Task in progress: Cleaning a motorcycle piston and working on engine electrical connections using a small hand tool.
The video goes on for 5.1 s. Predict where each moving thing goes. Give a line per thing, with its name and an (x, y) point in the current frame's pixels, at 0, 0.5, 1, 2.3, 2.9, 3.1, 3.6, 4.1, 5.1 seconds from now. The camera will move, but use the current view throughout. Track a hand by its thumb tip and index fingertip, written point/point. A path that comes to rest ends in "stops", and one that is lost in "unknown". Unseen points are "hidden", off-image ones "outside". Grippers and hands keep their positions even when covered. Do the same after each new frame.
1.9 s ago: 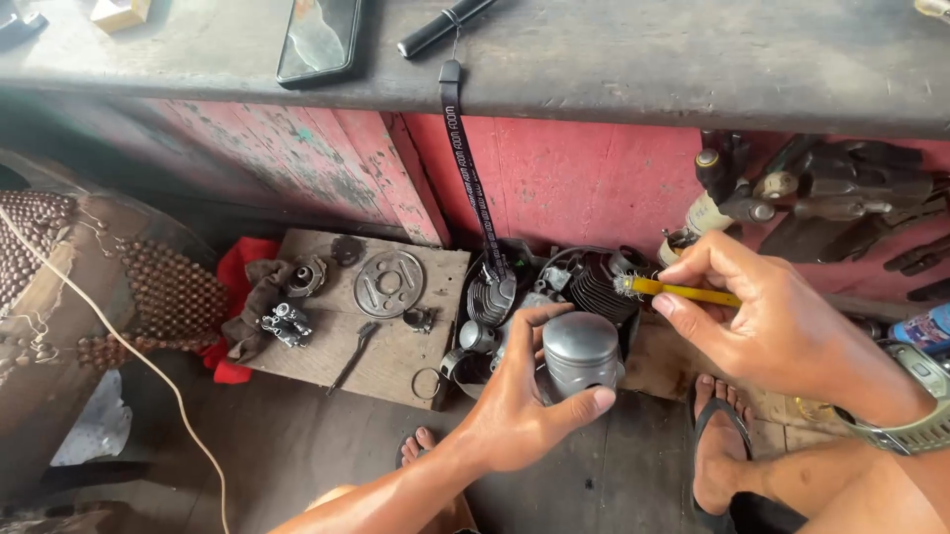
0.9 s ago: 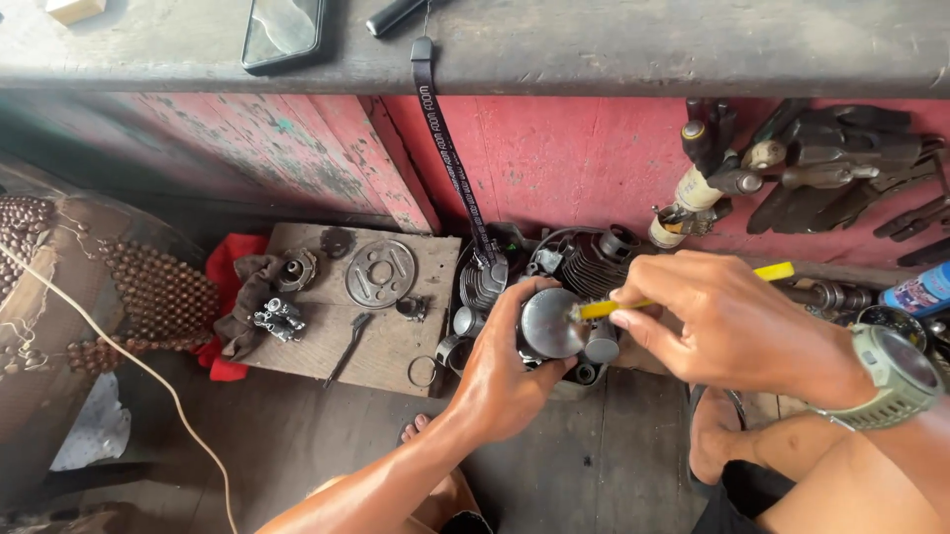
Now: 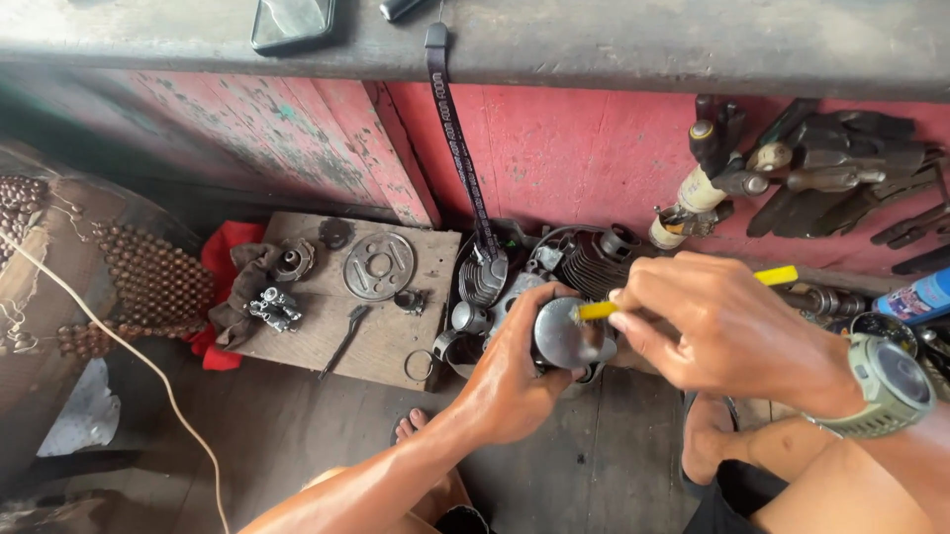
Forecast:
yellow-handled wire brush: (683, 294) (663, 308) (659, 291) (644, 307) (650, 297) (657, 278) (647, 293) (650, 288) (645, 284)
right hand: (618, 321)/(635, 315) (608, 353)/(619, 345) (614, 333)/(627, 334) (632, 327)/(627, 354) (628, 322)/(629, 343) (626, 315)/(627, 321) (631, 323)/(621, 340) (633, 317)/(621, 335) (637, 313)/(619, 330)

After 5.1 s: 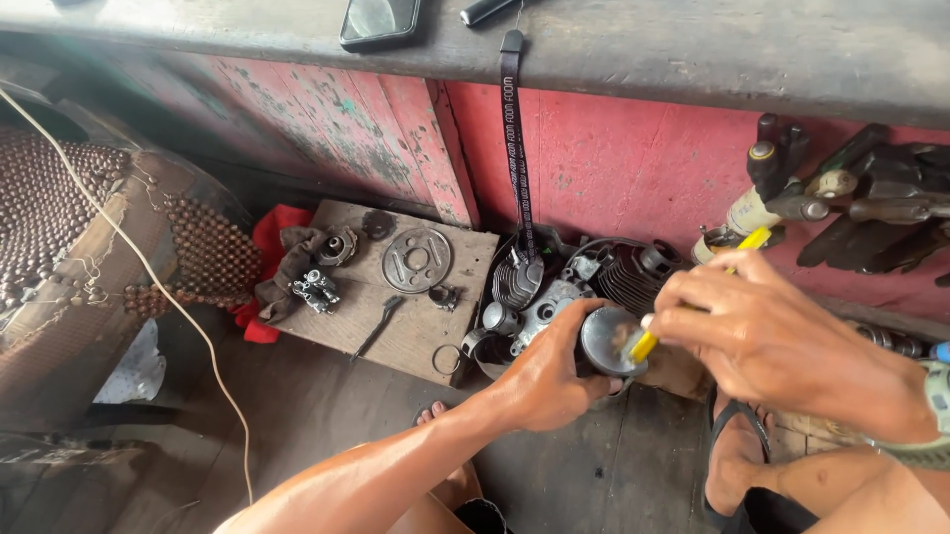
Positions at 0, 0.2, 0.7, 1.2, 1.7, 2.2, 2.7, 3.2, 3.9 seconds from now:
yellow-handled wire brush: (695, 297) (691, 304) (701, 279) (696, 293) (685, 313) (685, 314) (698, 296) (703, 293) (705, 303)
right hand: (683, 326)/(663, 340) (682, 331)/(660, 351) (678, 311)/(663, 319) (685, 318)/(662, 331) (678, 350)/(671, 367) (683, 342)/(668, 367) (694, 329)/(663, 338) (681, 328)/(662, 335) (673, 341)/(660, 342)

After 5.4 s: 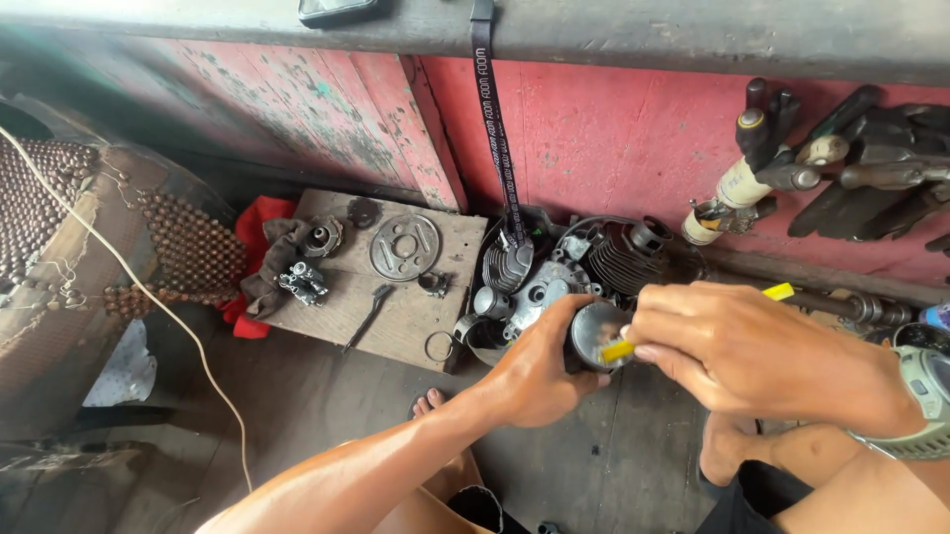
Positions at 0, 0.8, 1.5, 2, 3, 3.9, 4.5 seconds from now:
yellow-handled wire brush: (695, 322) (694, 324) (708, 297) (701, 320) (708, 318) (716, 316) (716, 325)
right hand: (642, 356)/(643, 354) (640, 359)/(631, 351) (652, 322)/(655, 312) (633, 355)/(630, 343) (633, 348)/(630, 334) (635, 347)/(641, 331) (633, 354)/(652, 352)

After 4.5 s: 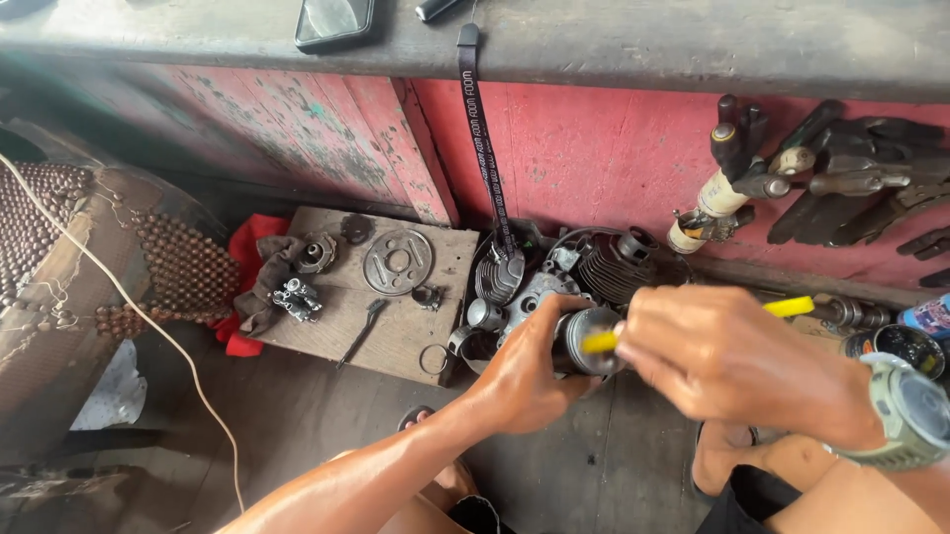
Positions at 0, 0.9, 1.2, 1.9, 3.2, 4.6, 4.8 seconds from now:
silver motorcycle piston: (588, 341) (589, 341) (591, 338) (584, 319) (572, 327) (581, 310) (578, 307)
yellow-handled wire brush: (696, 325) (690, 334) (692, 333) (712, 297) (702, 317) (690, 313) (693, 304)
left hand: (596, 383)/(590, 309) (590, 382)/(597, 305) (592, 380)/(596, 302) (580, 358)/(591, 285) (566, 367)/(577, 287) (597, 354)/(579, 272) (593, 350)/(570, 271)
right hand: (619, 354)/(637, 352) (613, 362)/(636, 362) (619, 361)/(639, 360) (632, 315)/(661, 321) (645, 326)/(655, 331) (637, 331)/(651, 336) (638, 319)/(654, 327)

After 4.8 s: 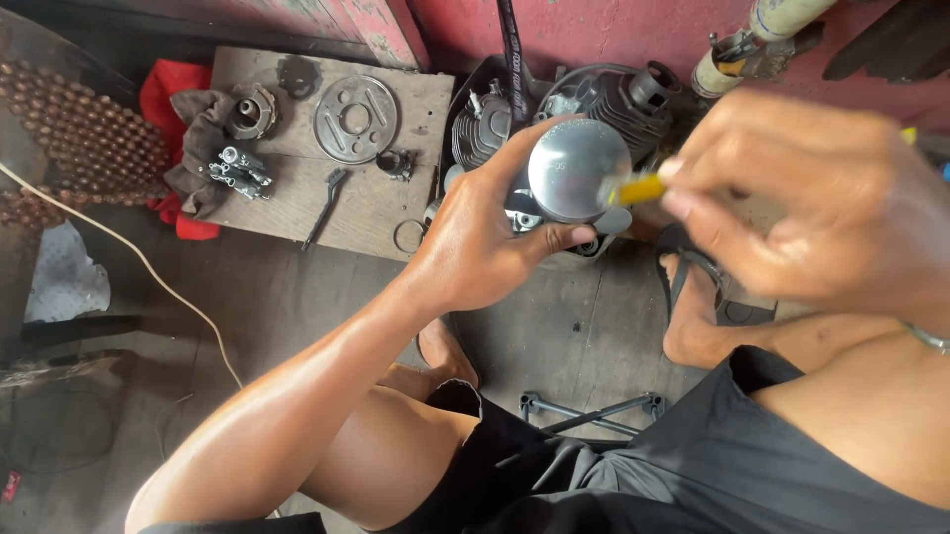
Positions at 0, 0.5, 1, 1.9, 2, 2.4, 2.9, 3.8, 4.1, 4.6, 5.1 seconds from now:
silver motorcycle piston: (579, 172) (531, 146) (398, 199) (259, 204) (249, 200) (213, 196) (187, 199) (443, 144) (389, 174) (381, 206) (364, 231)
yellow-handled wire brush: (757, 163) (770, 118) (764, 148) (411, 224) (409, 231) (447, 236) (397, 220) (745, 130) (686, 198) (627, 191) (684, 110)
thin metal piston ring: (410, 236) (410, 236) (410, 236) (410, 236) (410, 236) hidden hidden (662, 161) (619, 204) (568, 203) (614, 161)
left hand: (596, 232)/(570, 118) (566, 205)/(537, 118) (432, 220)/(387, 194) (300, 188)/(287, 180) (298, 186)/(289, 175) (279, 183)/(273, 162) (265, 179)/(256, 155) (485, 164)/(445, 106) (410, 200)/(376, 159) (400, 216)/(369, 197) (394, 82)/(376, 57)
right hand: (666, 189)/(688, 200) (669, 121)/(687, 126) (678, 154)/(684, 152) (412, 238)/(418, 228) (409, 244)/(414, 233) (411, 248)/(415, 242) (389, 235)/(402, 226) (699, 165)/(690, 153) (658, 217)/(644, 206) (603, 209)/(587, 204) (652, 130)/(639, 129)

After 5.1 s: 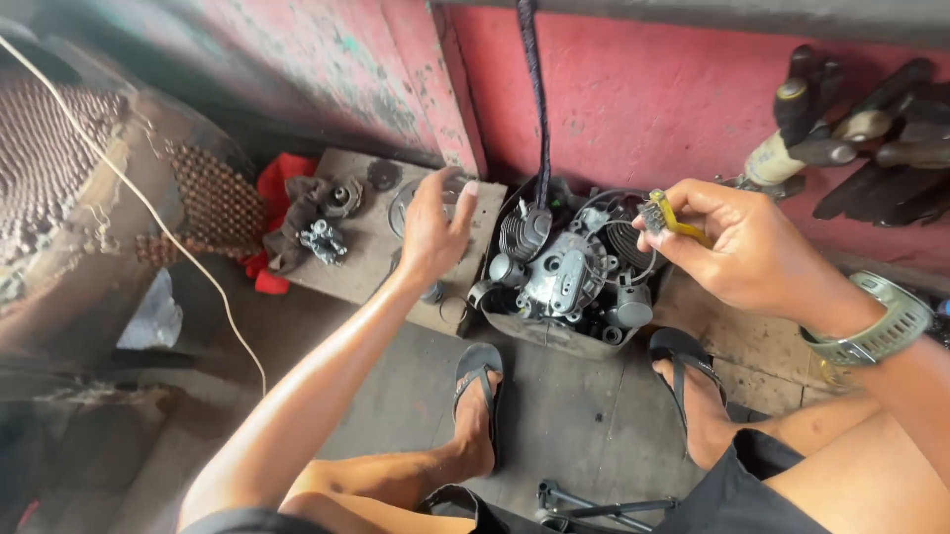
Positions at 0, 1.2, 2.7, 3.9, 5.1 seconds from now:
yellow-handled wire brush: (677, 224) (725, 186) (751, 240) (723, 215) (713, 214)
thin metal piston ring: (628, 254) (649, 240) (625, 259) (622, 275) (614, 273)
left hand: (471, 188)/(459, 170) (642, 283)/(648, 194) (634, 298)/(640, 218) (621, 315)/(633, 232) (622, 321)/(628, 224)
right hand: (654, 235)/(646, 233) (738, 202)/(707, 139) (689, 257)/(695, 256) (704, 245)/(670, 252) (710, 250)/(662, 262)

